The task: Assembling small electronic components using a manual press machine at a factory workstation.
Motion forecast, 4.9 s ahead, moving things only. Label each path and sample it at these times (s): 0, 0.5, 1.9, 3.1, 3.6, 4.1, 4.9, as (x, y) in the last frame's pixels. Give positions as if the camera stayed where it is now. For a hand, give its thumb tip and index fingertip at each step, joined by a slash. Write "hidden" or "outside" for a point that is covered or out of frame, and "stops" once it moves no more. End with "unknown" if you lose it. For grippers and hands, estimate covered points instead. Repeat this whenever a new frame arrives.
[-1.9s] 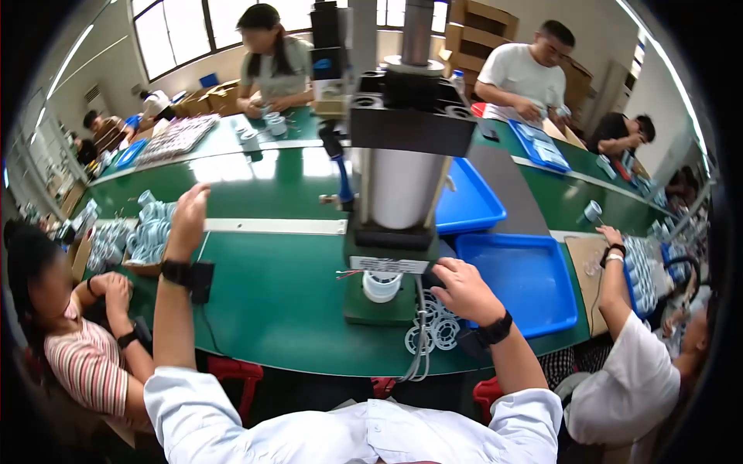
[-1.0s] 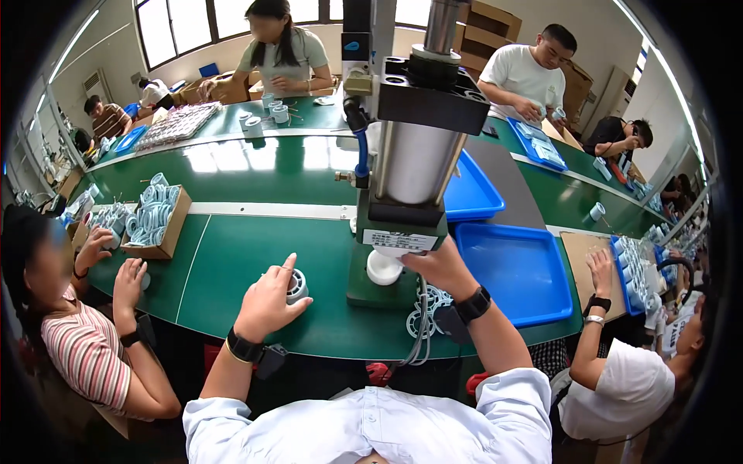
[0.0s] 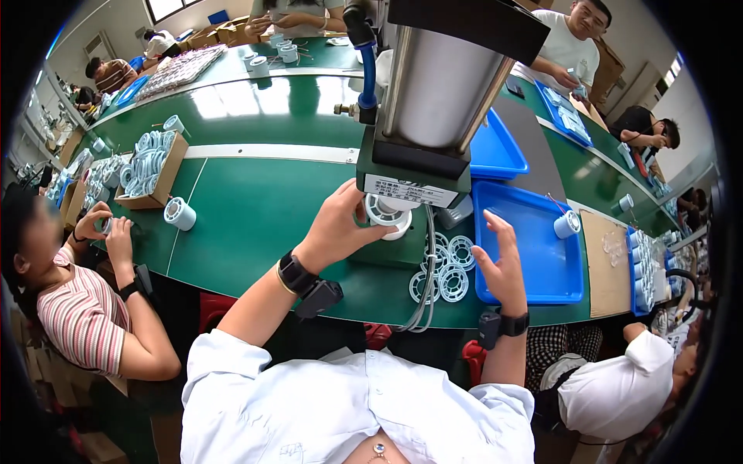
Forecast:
light blue cylindrical motor housing: (388, 213) (394, 221) (563, 224) stops
light blue cylindrical motor housing: (180, 213) (180, 213) (334, 221) (390, 220) (490, 199) (549, 221) (549, 221)
light blue cylindrical motor housing: hidden hidden hidden (177, 219) (293, 229) (300, 235) (397, 214)
left hand: (386, 232)/(381, 191) (379, 233)/(373, 186) (335, 245)/(326, 206) (183, 221)/(178, 203) (285, 246)/(294, 207) (312, 255)/(307, 221) (380, 222)/(378, 182)
right hand: (477, 246)/(491, 212) (445, 234)/(446, 207) (512, 253)/(523, 232) (434, 225)/(436, 209) (479, 215)/(498, 186) (488, 253)/(501, 225) (459, 233)/(459, 212)

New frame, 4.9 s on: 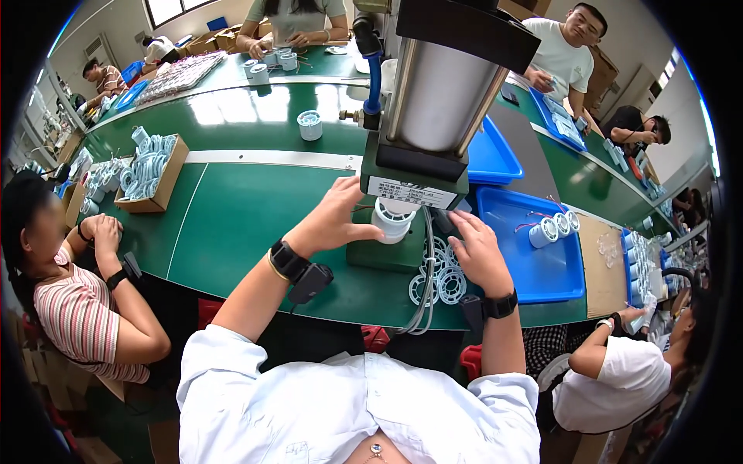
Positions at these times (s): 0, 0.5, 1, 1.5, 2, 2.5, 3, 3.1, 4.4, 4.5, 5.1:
light blue cylindrical motor housing: (394, 218) (388, 223) (465, 196) (521, 215) stops
light blue cylindrical motor housing: hidden hidden (165, 223) (165, 223) (198, 224) (238, 224) (304, 242) (322, 238) (388, 225) (388, 225) (494, 204)
left hand: (377, 226)/(375, 187) (324, 213)/(317, 184) (318, 216)/(312, 189) (314, 214)/(308, 191) (187, 232)/(181, 210) (241, 239)/(234, 204) (311, 264)/(300, 221) (332, 262)/(321, 217) (332, 221)/(331, 208) (331, 223)/(331, 210) (325, 227)/(329, 214)
right hand: (455, 236)/(454, 215) (439, 232)/(439, 210) (457, 211)/(476, 181) (515, 228)/(529, 201) (484, 255)/(481, 239) (493, 255)/(487, 242) (493, 253)/(488, 240) (492, 253)/(487, 240) (443, 224)/(439, 208) (420, 230)/(420, 206) (486, 220)/(504, 189)

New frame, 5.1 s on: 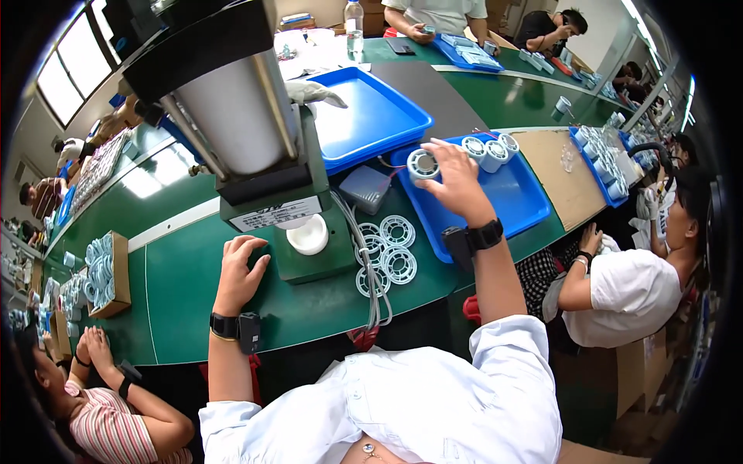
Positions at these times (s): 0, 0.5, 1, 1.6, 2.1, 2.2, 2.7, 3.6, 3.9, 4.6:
light blue cylindrical motor housing: hidden (123, 327) (160, 315) (239, 288) (252, 274) (260, 254) (301, 234) (303, 233) (337, 218) (521, 164)
left hand: (268, 257)/(266, 243) (276, 256)/(272, 242) (161, 293)/(150, 278) (272, 294)/(244, 263) (288, 274)/(263, 243) (302, 260)/(277, 226) (324, 243)/(305, 210) (273, 251)/(264, 228) (270, 253)/(262, 229) (267, 254)/(259, 233)
right hand: (421, 185)/(427, 147) (412, 229)/(404, 208) (420, 221)/(411, 208) (416, 221)/(408, 209) (413, 225)/(405, 212) (412, 225)/(404, 212) (398, 221)/(389, 206) (314, 244)/(316, 205) (318, 232)/(324, 188) (515, 176)/(527, 157)

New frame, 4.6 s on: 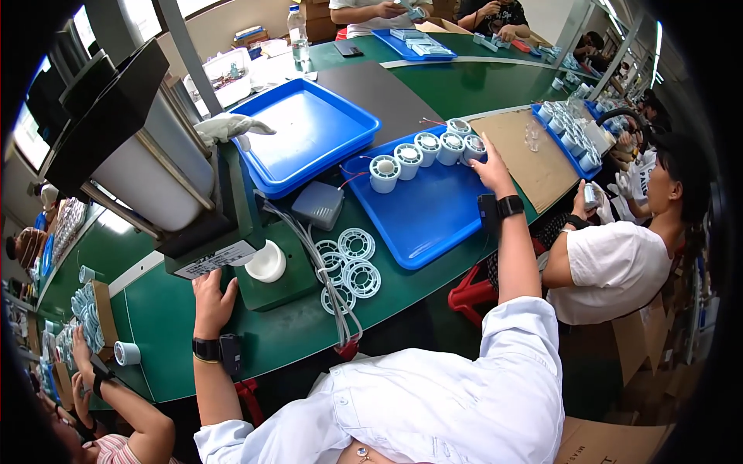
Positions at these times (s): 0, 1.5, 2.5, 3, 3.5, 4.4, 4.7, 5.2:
light blue cylindrical motor housing: (127, 353) (132, 355) (270, 254) (275, 256) (275, 256) (278, 227) (438, 166) (449, 171)
light blue cylindrical motor housing: hidden hidden hidden hidden (122, 364) (133, 362) (166, 336) (233, 309)
left hand: (232, 285)/(221, 266) (143, 351)/(124, 336) (281, 271)/(257, 233) (244, 273)/(236, 252) (233, 287)/(227, 267) (130, 359)/(118, 343) (173, 336)/(154, 317) (250, 324)/(219, 293)
right hand: (470, 160)/(481, 138) (378, 231)/(370, 229) (366, 228)/(358, 225) (352, 238)/(332, 214) (353, 234)/(331, 211) (271, 258)/(267, 222) (434, 179)/(447, 146) (390, 224)/(385, 189)

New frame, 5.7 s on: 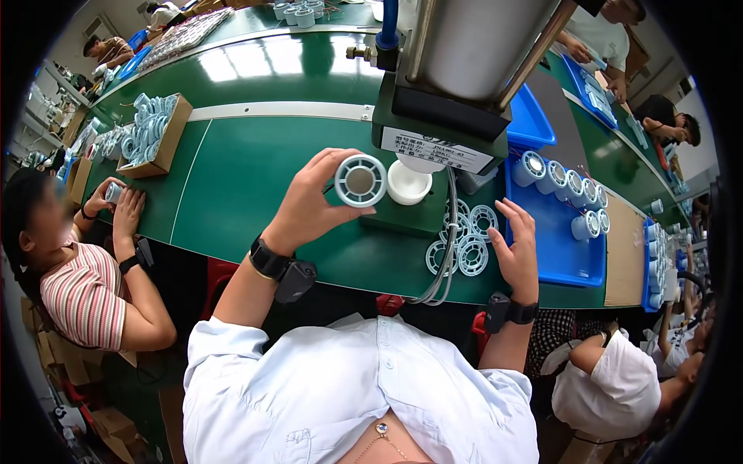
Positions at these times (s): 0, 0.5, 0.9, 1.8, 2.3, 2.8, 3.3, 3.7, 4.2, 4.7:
light blue cylindrical motor housing: (360, 182) (413, 176) (409, 182) (426, 178) (573, 222) (570, 210) stops
light blue cylindrical motor housing: hidden hidden hidden hidden (167, 177) (167, 177) (185, 180) (291, 187) (355, 174) (412, 177)
left hand: (370, 209)/(364, 158) (412, 202)/(411, 162) (369, 174)/(369, 152) (344, 185)/(354, 161) (337, 183)/(344, 165) (337, 173)/(339, 157) (199, 184)/(190, 164) (319, 212)/(301, 177) (369, 207)/(367, 153) (413, 202)/(417, 157)
right hand: (493, 231)/(499, 205) (497, 227)/(503, 199) (475, 193)/(472, 175) (413, 181)/(432, 143) (562, 232)/(582, 208) (531, 230)/(540, 200) (514, 227)/(510, 209) (512, 218)/(508, 201) (510, 220)/(506, 204) (500, 210)/(496, 192)

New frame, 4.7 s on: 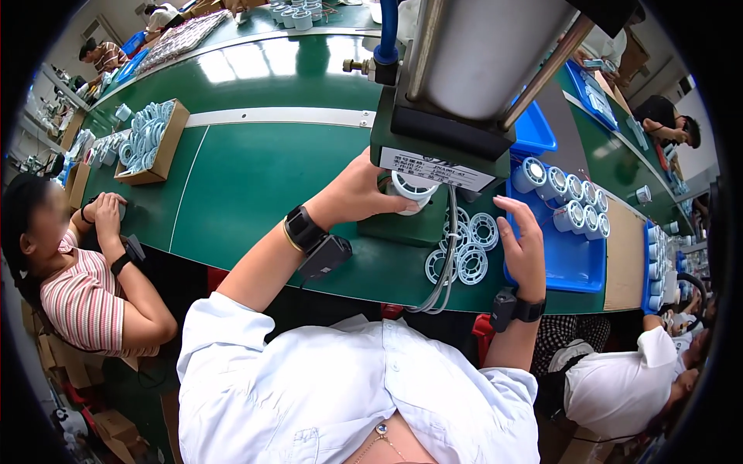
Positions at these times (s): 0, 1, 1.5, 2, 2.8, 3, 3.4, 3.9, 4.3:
light blue cylindrical motor housing: (412, 189) (416, 194) (528, 197) (555, 220) stops
light blue cylindrical motor housing: hidden hidden (140, 203) (140, 203) (258, 196) (293, 193) (407, 187) (411, 188) (406, 192)
left hand: (413, 211)/(418, 165) (343, 191)/(345, 166) (342, 192)/(344, 164) (304, 169)/(302, 149) (284, 210)/(266, 171) (314, 218)/(302, 177) (412, 207)/(407, 158) (406, 206)/(404, 163) (346, 182)/(345, 156)
right hand: (501, 218)/(497, 199) (403, 201)/(414, 159) (516, 213)/(537, 179) (520, 231)/(520, 207) (508, 227)/(501, 215) (509, 230)/(502, 218) (508, 230)/(501, 217) (477, 209)/(476, 190) (471, 209)/(469, 183)

